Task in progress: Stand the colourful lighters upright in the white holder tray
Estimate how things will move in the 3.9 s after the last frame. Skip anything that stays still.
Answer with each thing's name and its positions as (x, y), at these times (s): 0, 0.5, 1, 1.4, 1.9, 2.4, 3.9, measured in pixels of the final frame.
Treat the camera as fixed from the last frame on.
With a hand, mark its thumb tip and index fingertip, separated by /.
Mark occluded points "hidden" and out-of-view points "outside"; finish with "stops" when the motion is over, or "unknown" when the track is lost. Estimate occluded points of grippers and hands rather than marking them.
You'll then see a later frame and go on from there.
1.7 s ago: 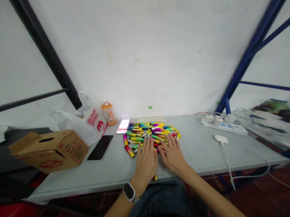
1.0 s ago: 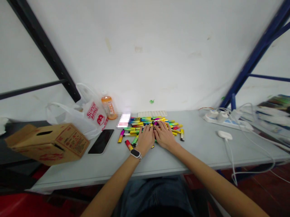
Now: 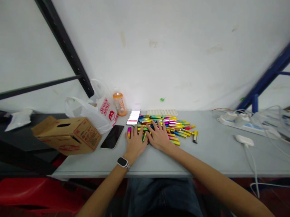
magenta and gold lighter: hidden hidden hidden hidden (166, 117) (172, 119) (170, 120)
left hand: (146, 135)/(142, 126) (155, 131)/(155, 124) (162, 127)/(160, 126) (160, 123)/(162, 123) (155, 120)/(157, 120) (160, 122)/(161, 124) (162, 123)/(162, 126)
right hand: (147, 132)/(146, 125) (157, 127)/(157, 122) (166, 128)/(163, 125) (168, 127)/(167, 125) (162, 119)/(163, 118) (167, 116)/(167, 123) (171, 113)/(168, 122)

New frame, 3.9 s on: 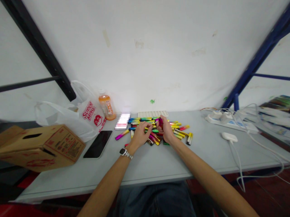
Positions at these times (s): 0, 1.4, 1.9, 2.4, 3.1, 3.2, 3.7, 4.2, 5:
magenta and gold lighter: (160, 123) (152, 111) (150, 108) stops
magenta and gold lighter: hidden hidden hidden hidden (158, 122) (157, 122) (153, 116) (159, 122) (158, 124)
right hand: (161, 116)/(158, 125) (152, 109)/(152, 107) (150, 107)/(149, 106) (153, 110)/(150, 104) (158, 124)/(158, 121) (157, 124)/(157, 121) (153, 111)/(153, 112) (157, 120)/(158, 128) (154, 123)/(156, 130)

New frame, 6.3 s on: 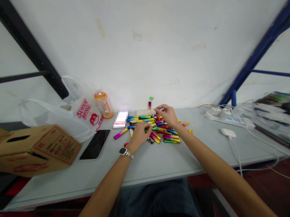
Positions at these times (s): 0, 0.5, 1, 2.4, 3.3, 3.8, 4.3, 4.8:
magenta and gold lighter: (157, 114) (153, 106) stops
left hand: (151, 127)/(151, 130) (148, 127)/(149, 128) (148, 127)/(148, 126) (154, 120)/(156, 121) (151, 117)/(146, 127) (153, 118)/(150, 128) (153, 119)/(148, 128) (153, 118)/(150, 128)
right hand: (155, 109)/(157, 110) (154, 103)/(153, 103) (152, 103)/(151, 104) (151, 118)/(153, 119) (154, 117)/(155, 125) stops

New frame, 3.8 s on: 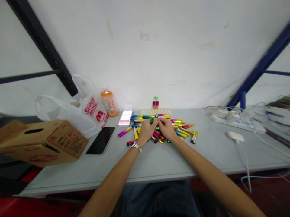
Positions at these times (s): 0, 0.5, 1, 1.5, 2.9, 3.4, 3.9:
green and gold lighter: (151, 121) (150, 122) (151, 122) (157, 119) (150, 106) stops
left hand: (157, 118)/(154, 127) (157, 118)/(151, 127) (157, 118)/(154, 127) (156, 119)/(160, 120) (152, 129)/(151, 126) (153, 118)/(151, 119) (158, 118)/(156, 125)
right hand: (156, 119)/(158, 126) (156, 118)/(158, 127) (157, 118)/(158, 125) (155, 118)/(156, 119) (151, 105)/(149, 102) (155, 104)/(155, 102) (161, 112)/(159, 115)

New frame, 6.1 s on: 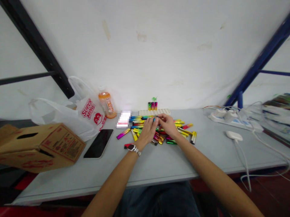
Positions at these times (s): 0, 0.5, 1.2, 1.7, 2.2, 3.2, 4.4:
blue and gold lighter: (155, 119) (162, 105) (159, 106) stops
left hand: (157, 120)/(159, 121) (152, 123)/(152, 122) (151, 125)/(151, 124) (151, 127)/(152, 124) (152, 127)/(151, 124) (151, 120)/(150, 121) (154, 116)/(154, 119)
right hand: (156, 118)/(157, 119) (164, 103)/(165, 102) (160, 104)/(160, 104) (160, 108)/(159, 101) (156, 118)/(153, 116) (155, 123)/(155, 124) (159, 123)/(157, 125)

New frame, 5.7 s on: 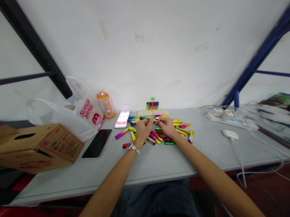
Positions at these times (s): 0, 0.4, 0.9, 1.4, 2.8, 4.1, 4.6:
dark teal and gold lighter: (147, 122) (147, 122) (152, 121) (155, 117) (144, 107) stops
left hand: (153, 117)/(147, 128) (150, 119)/(148, 126) (152, 117)/(153, 126) (155, 121)/(155, 117) (142, 124)/(143, 124) (145, 115)/(151, 116) (147, 115)/(150, 128)
right hand: (159, 123)/(156, 126) (159, 124)/(155, 127) (153, 120)/(155, 124) (154, 117)/(156, 117) (146, 108)/(144, 102) (146, 125)/(146, 126) (155, 122)/(155, 124)

